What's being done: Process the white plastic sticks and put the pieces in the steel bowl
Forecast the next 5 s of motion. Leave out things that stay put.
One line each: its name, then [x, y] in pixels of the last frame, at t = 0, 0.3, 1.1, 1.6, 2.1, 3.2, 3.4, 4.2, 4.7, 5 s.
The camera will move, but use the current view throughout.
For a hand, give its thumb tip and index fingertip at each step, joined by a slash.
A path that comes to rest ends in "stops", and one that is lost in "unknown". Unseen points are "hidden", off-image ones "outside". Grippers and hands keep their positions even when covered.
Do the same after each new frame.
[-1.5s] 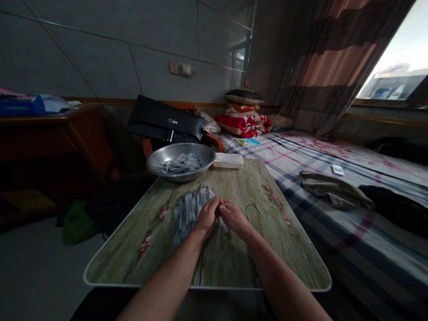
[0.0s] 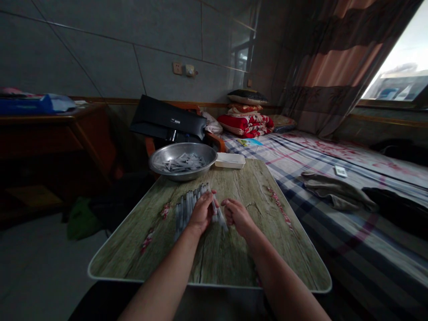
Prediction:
white plastic stick: [215, 206] [215, 208] [213, 200] [212, 198] [214, 199] [209, 196] [209, 197] [212, 198] [185, 196] [218, 209]
left hand: [214, 193]/[216, 193] [219, 203]/[223, 197] [217, 195]/[217, 198] [216, 195]/[217, 197] [217, 195]/[217, 198] [217, 195]/[216, 197] [216, 195]/[216, 197] [214, 193]/[215, 200] [193, 196]/[191, 194] [218, 198]/[217, 201]
right hand: [224, 202]/[224, 204] [231, 196]/[229, 201] [222, 200]/[226, 206] [223, 201]/[227, 204] [225, 199]/[226, 206] [223, 199]/[225, 208] [222, 201]/[225, 207] [221, 203]/[224, 209] [228, 207]/[233, 210] [221, 206]/[221, 206]

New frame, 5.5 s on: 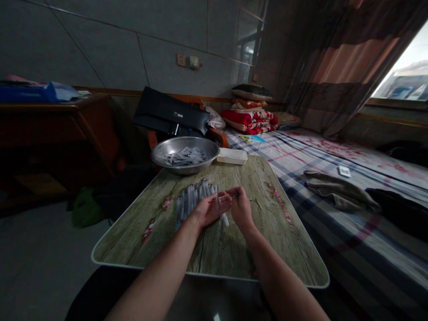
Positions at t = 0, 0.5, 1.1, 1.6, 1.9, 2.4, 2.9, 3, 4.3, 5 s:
white plastic stick: hidden hidden hidden hidden hidden [220, 202] [224, 198] [223, 194] [213, 203] [213, 202]
left hand: [220, 195]/[224, 194] [221, 199]/[223, 197] [217, 197]/[215, 192] [197, 137]/[202, 140] [218, 185]/[217, 187] [212, 198]/[212, 202] [219, 199]/[217, 199] [219, 200]/[217, 196] [211, 195]/[213, 199] [211, 195]/[212, 200]
right hand: [232, 201]/[230, 194] [225, 210]/[217, 196] [235, 196]/[233, 192] [231, 201]/[228, 195] [230, 206]/[226, 202] [224, 213]/[223, 205] [230, 207]/[232, 208] [228, 203]/[229, 205] [214, 208]/[208, 207] [214, 209]/[207, 205]

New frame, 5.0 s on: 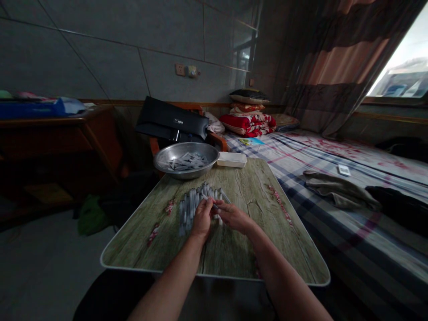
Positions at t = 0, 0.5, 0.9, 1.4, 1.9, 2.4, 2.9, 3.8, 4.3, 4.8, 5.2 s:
white plastic stick: [214, 205] [213, 205] [213, 209] [207, 223] [215, 205] [214, 202] stops
left hand: [212, 198]/[213, 203] [211, 197]/[212, 203] [206, 196]/[208, 200] [221, 210]/[221, 208] [222, 204]/[222, 200] [215, 199]/[217, 200] [214, 199]/[215, 200] stops
right hand: [215, 211]/[209, 208] [215, 210]/[209, 206] [221, 205]/[218, 210] [224, 200]/[227, 210] [231, 194]/[234, 206] [226, 197]/[228, 205] unknown

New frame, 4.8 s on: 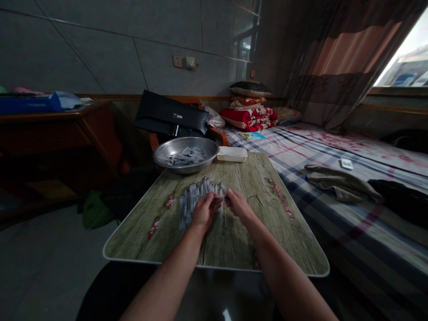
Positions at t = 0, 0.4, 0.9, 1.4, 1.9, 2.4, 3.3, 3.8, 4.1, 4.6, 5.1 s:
white plastic stick: [214, 196] [213, 195] [215, 196] [209, 194] [207, 197] [218, 213] [216, 203] [209, 163] hidden hidden hidden
white plastic stick: hidden hidden hidden [226, 195] [226, 195] [226, 195] [226, 195] [226, 193] [229, 196] [216, 194] [208, 196]
left hand: [214, 193]/[214, 194] [212, 191]/[213, 194] [211, 191]/[213, 195] [204, 190]/[208, 193] [211, 194]/[211, 191] [219, 198]/[222, 195] [215, 197]/[219, 198] [204, 163]/[206, 160] [189, 137]/[199, 139] [227, 197]/[226, 194] [215, 195]/[218, 201]
right hand: [226, 191]/[226, 201] [225, 198]/[228, 195] [221, 197]/[225, 201] [231, 197]/[235, 199] [236, 189]/[238, 193] [233, 195]/[232, 183] [236, 190]/[234, 191] [234, 202]/[231, 200] [235, 204]/[232, 203] [229, 205]/[219, 202] [215, 205]/[210, 204]

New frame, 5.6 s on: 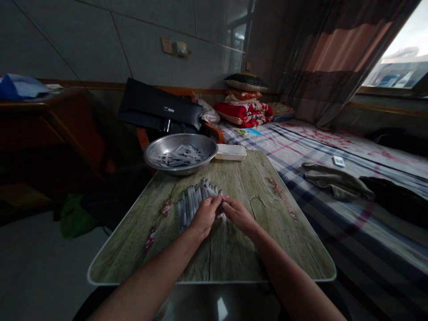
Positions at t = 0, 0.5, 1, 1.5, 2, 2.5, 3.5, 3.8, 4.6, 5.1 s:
white plastic stick: [220, 200] [219, 195] [217, 192] [217, 192] [216, 194] [216, 195] [218, 193] [217, 193] [212, 193] [217, 207]
left hand: [224, 194]/[224, 201] [225, 194]/[225, 198] [224, 194]/[224, 198] [226, 195]/[225, 200] [221, 196]/[223, 202] [221, 195]/[223, 203] [223, 194]/[225, 200] [223, 195]/[225, 199] [215, 191]/[214, 192] [223, 199]/[223, 193]
right hand: [220, 203]/[218, 208] [220, 202]/[214, 199] [222, 200]/[215, 203] [221, 203]/[215, 197] [219, 209]/[210, 203] [219, 209]/[211, 209] [221, 200]/[222, 210] [221, 201]/[225, 210] [227, 196]/[224, 208] [234, 189]/[231, 199]

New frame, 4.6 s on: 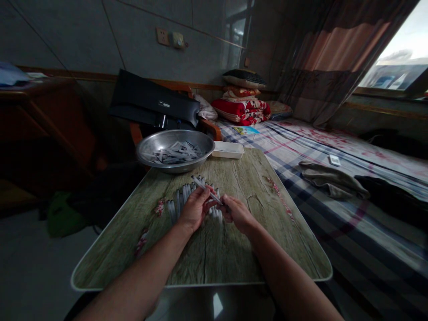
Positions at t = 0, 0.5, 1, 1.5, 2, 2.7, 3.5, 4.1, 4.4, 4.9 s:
white plastic stick: [208, 192] [213, 207] [212, 197] [209, 194] [210, 194] [208, 193] [208, 193] [206, 193] [188, 191] [214, 209]
left hand: [211, 190]/[210, 190] [219, 198]/[219, 191] [215, 203]/[221, 196] [214, 191]/[216, 192] [212, 190]/[214, 192] [211, 189]/[212, 192] [210, 188]/[211, 192] [206, 187]/[209, 192] [183, 182]/[185, 185] [214, 195]/[216, 191]
right hand: [223, 195]/[221, 207] [231, 188]/[227, 198] unknown

